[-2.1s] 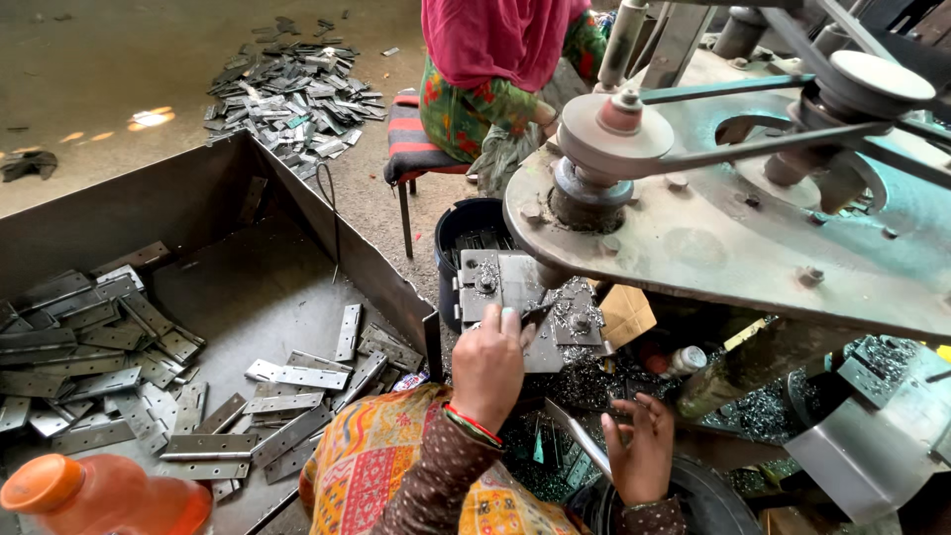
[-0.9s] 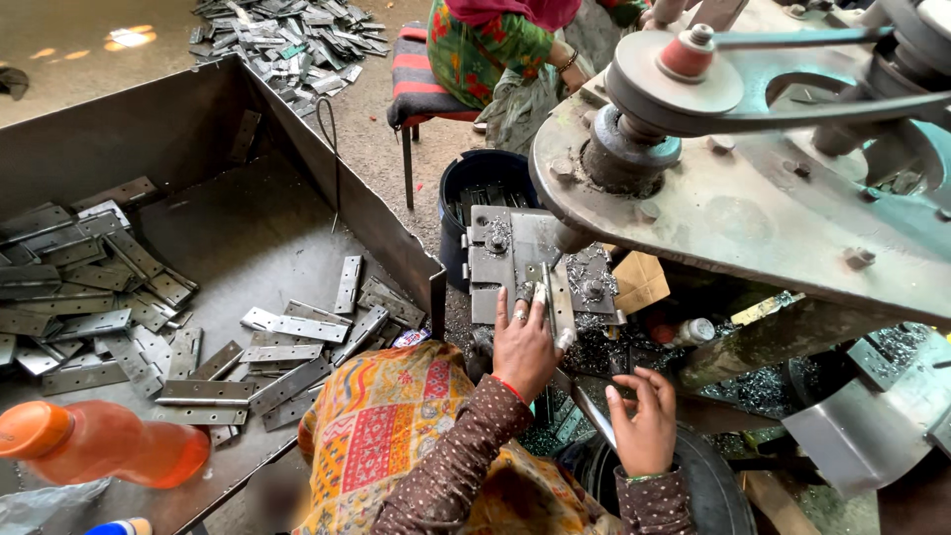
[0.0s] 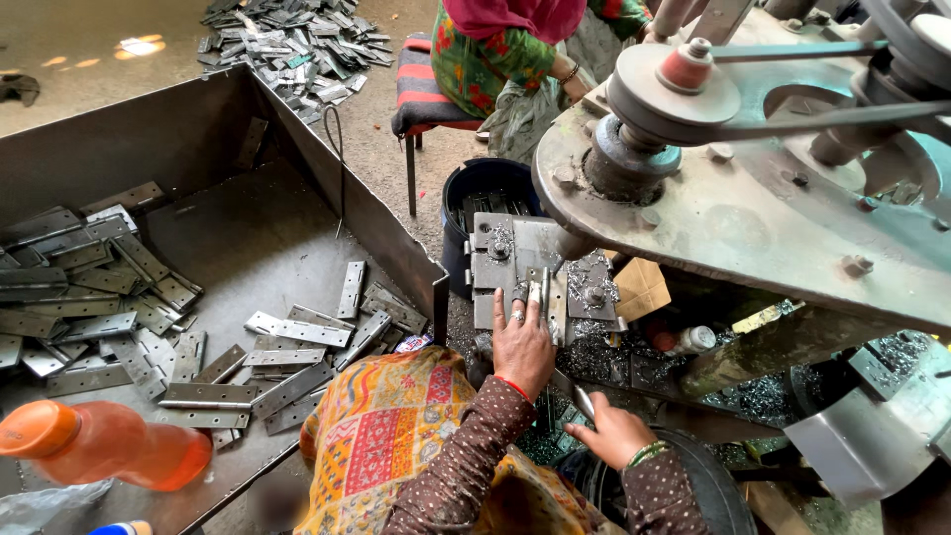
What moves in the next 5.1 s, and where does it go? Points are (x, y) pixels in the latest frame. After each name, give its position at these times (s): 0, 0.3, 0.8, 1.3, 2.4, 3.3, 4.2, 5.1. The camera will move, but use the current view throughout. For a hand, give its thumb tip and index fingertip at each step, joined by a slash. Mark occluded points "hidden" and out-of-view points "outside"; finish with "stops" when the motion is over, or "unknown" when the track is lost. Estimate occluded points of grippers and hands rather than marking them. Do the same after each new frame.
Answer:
steel hinge: (547, 302) (546, 301) (549, 297) (554, 311) (557, 310) (544, 300) (546, 300) (544, 276)
metal drill press lever handle: (587, 406) (588, 399) (583, 409) hidden hidden (597, 396) (592, 404) (585, 430)
left hand: (543, 331)/(532, 307) (545, 332)/(533, 311) (551, 327)/(539, 317) (557, 337)/(542, 331) (568, 345)/(546, 330) (556, 334)/(541, 324) (549, 338)/(538, 323) (543, 311)/(537, 294)
right hand: (568, 424)/(598, 410) (570, 412)/(600, 402) (575, 434)/(599, 416) (519, 359)/(542, 347) (553, 411)/(574, 387) (586, 423)/(604, 387) (586, 420)/(605, 408) (579, 445)/(595, 443)

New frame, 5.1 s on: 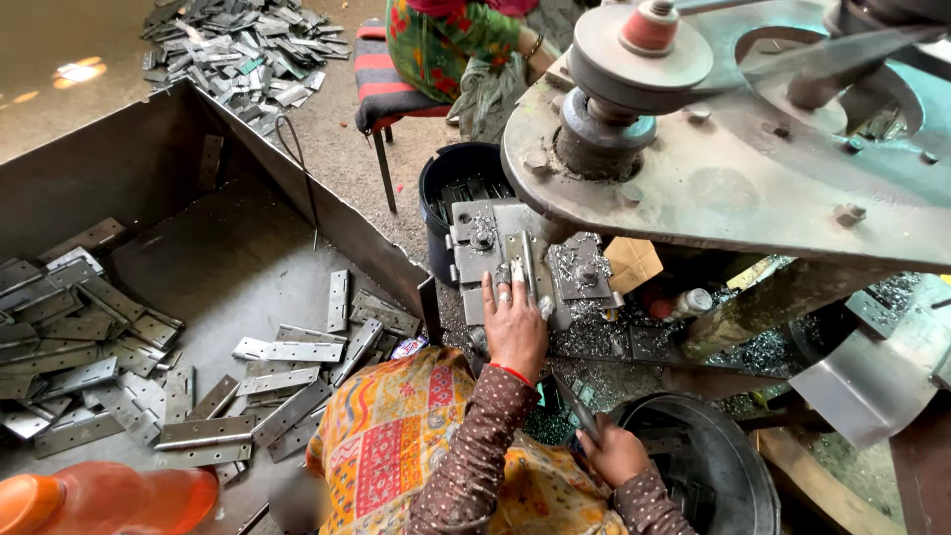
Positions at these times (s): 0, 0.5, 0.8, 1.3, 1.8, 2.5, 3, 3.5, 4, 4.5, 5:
steel hinge: (526, 266) (527, 245) (530, 257) (519, 226) stops
steel hinge: (278, 379) (278, 379) (278, 379) (278, 379) (278, 379) (265, 372) (258, 368) (303, 303) (511, 300) (531, 291) (523, 279)
metal drill press lever handle: (584, 416) (587, 407) (586, 420) (586, 406) (585, 413) (620, 390) (621, 385) (599, 390) (594, 393) (584, 409) (586, 396)
left hand: (528, 301)/(521, 284) (533, 286)/(524, 270) (536, 311)/(528, 299) (520, 280)/(514, 279) (527, 271)/(518, 265) (296, 378)/(291, 359) (276, 356)/(288, 347) (294, 319)/(291, 287) (537, 335)/(503, 300) (545, 327)/(523, 312) (524, 317)/(521, 315)
right hand: (579, 432)/(595, 427) (576, 429)/(595, 422) (577, 438)/(597, 430) (576, 427)/(593, 428) (576, 426)/(595, 426) (630, 374)/(637, 370) (639, 380)/(644, 375) (611, 387)/(615, 381) (601, 395)/(604, 387) (581, 421)/(596, 400) (581, 425)/(603, 412)

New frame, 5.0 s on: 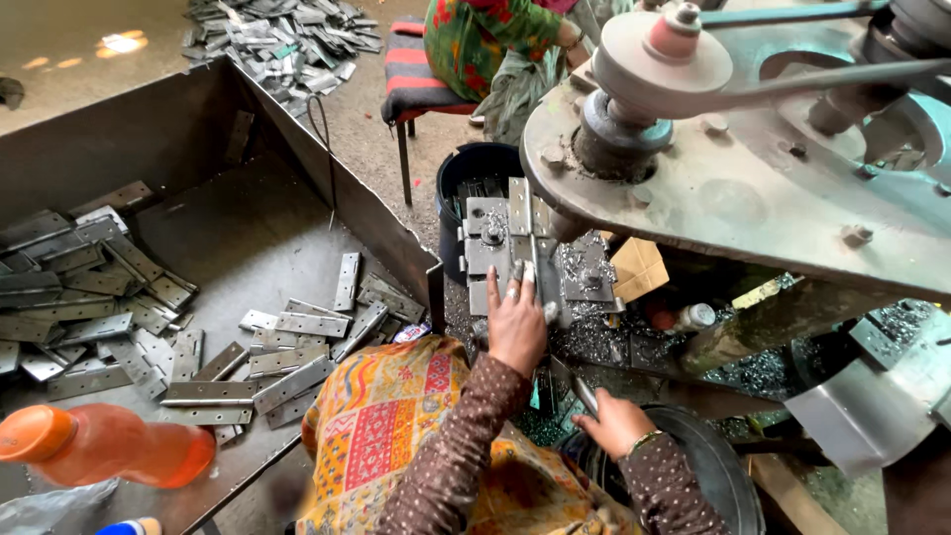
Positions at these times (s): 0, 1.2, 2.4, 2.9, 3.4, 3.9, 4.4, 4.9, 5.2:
steel hinge: (532, 270) (532, 244) (544, 314) (525, 281) (539, 288) (535, 280) (529, 265) (532, 262) (535, 255)
left hand: (530, 312)/(526, 310) (529, 288)/(522, 292) (541, 320)/(541, 311) (518, 293)/(494, 264) (548, 335)/(532, 312) (533, 329)/(529, 314) (530, 307)/(522, 285) (532, 310)/(525, 299) (535, 300)/(529, 294)
right hand: (579, 424)/(601, 414) (578, 422)/(598, 416) (591, 389)/(605, 373) (593, 399)/(603, 386) (580, 414)/(596, 401) (575, 432)/(597, 419) (570, 421)/(594, 414) (568, 430)/(586, 424) (575, 420)/(596, 414)

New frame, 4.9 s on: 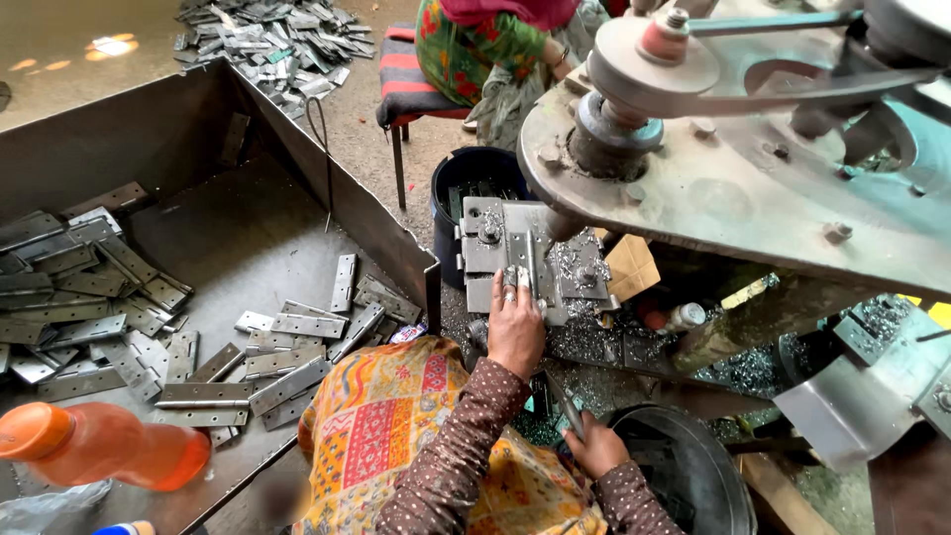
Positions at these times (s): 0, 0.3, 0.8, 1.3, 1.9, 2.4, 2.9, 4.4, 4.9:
steel hinge: (529, 265) (531, 258) (531, 258) (535, 233) (529, 230) (529, 230) (529, 230) (529, 230) hidden
steel hinge: (288, 385) (288, 385) (288, 385) (288, 385) (288, 385) (288, 373) (291, 356) (534, 287) (524, 275)
metal drill press lever handle: (574, 416) (581, 404) (581, 416) (583, 411) (583, 403) (594, 393) (593, 397) (583, 406) (575, 408)
left hand: (529, 312)/(521, 301) (531, 303)/(525, 297) (526, 312)/(520, 303) (538, 283)/(528, 278) (477, 300)/(476, 282) (294, 381)/(297, 360) (285, 370)/(281, 350) (534, 328)/(523, 322) (533, 307)/(518, 298)
right hand: (562, 432)/(580, 426) (569, 422)/(590, 415) (566, 431)/(587, 422) (571, 427)/(596, 423) (573, 421)/(590, 418) (584, 414)/(598, 402) (581, 412)/(598, 399) (571, 423)/(595, 412) (564, 425)/(587, 415)

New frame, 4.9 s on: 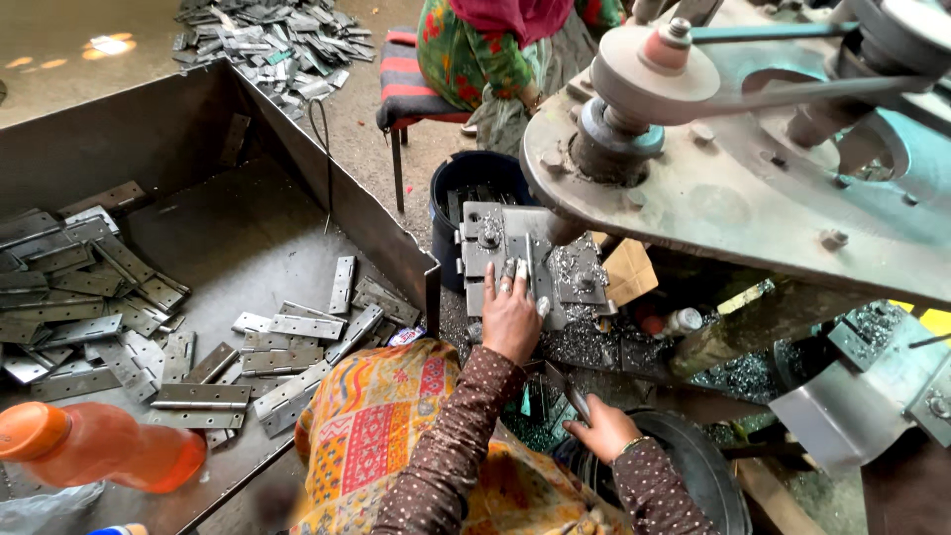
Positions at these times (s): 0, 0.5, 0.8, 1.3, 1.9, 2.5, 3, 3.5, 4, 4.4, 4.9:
steel hinge: (528, 269) (531, 262) (534, 250) (531, 245) (533, 233) (557, 309) (499, 269) (511, 275) (540, 280) (536, 273) (534, 259)
metal drill press lever handle: (578, 403) (575, 412) (582, 391) (583, 401) (578, 408) (599, 399) (590, 389) (594, 394) (575, 408) (583, 396) (577, 402)
left hand: (536, 302)/(521, 293) (529, 298)/(522, 284) (537, 286)/(526, 284) (527, 282)/(521, 283) (531, 270)/(525, 277) (553, 329)/(552, 317) (517, 272)/(510, 271) (523, 304)/(490, 284) (548, 313)/(528, 296) (534, 309)/(528, 295) (533, 297)/(525, 286)
right hand: (566, 419)/(590, 410) (563, 431)/(579, 427) (572, 415)/(595, 413) (571, 423)/(593, 415) (566, 425)/(589, 412) (604, 369)/(618, 355) (599, 376)/(613, 364) (599, 380)/(609, 371) (569, 418)/(592, 401) (573, 416)/(594, 407) (566, 418)/(589, 409)

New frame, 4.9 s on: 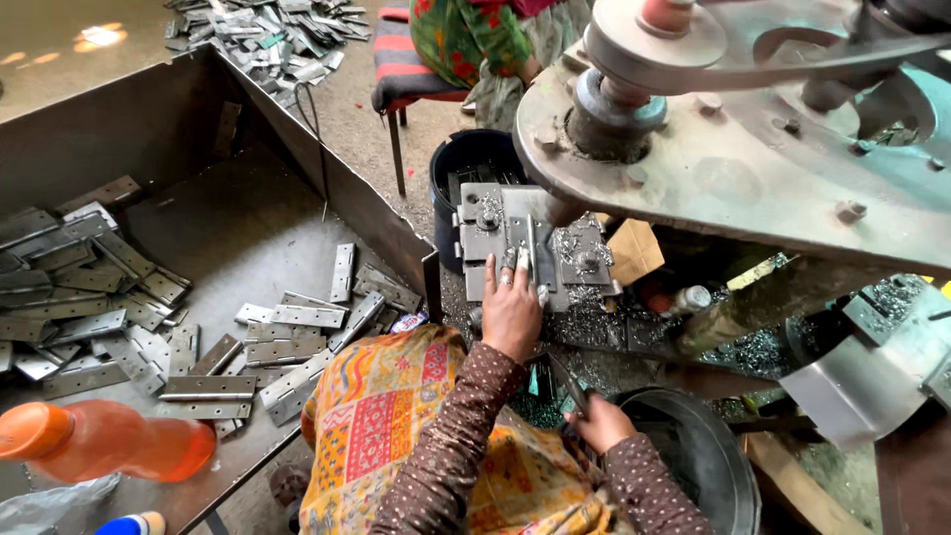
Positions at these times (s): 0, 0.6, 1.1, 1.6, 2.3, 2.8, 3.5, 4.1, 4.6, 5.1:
steel hinge: (530, 253) (530, 252) (527, 220) (529, 217) (522, 222) stops
steel hinge: (297, 377) (297, 377) (297, 377) (297, 377) (297, 377) (298, 380) (313, 370) (519, 288) (530, 281) (530, 277)
metal drill press lever handle: (578, 395) (572, 399) (577, 396) (575, 407) (605, 392) (609, 386) (592, 385) (579, 392) (581, 393) (577, 414)
left hand: (530, 292)/(523, 280) (527, 298)/(520, 288) (523, 256)/(517, 256) (527, 248)/(521, 253) (289, 377)/(288, 353) (290, 402)/(279, 385) (277, 391)/(278, 373) (527, 341)/(527, 309) (536, 330)/(526, 317) (533, 334)/(524, 321)
right hand: (567, 412)/(590, 402) (564, 418)/(582, 409) (566, 411)/(590, 402) (566, 413)/(583, 411) (610, 385)/(618, 371) (612, 380)/(622, 370) (596, 384)/(601, 371) (581, 391)/(588, 381) (569, 411)/(590, 395) (564, 434)/(582, 427)

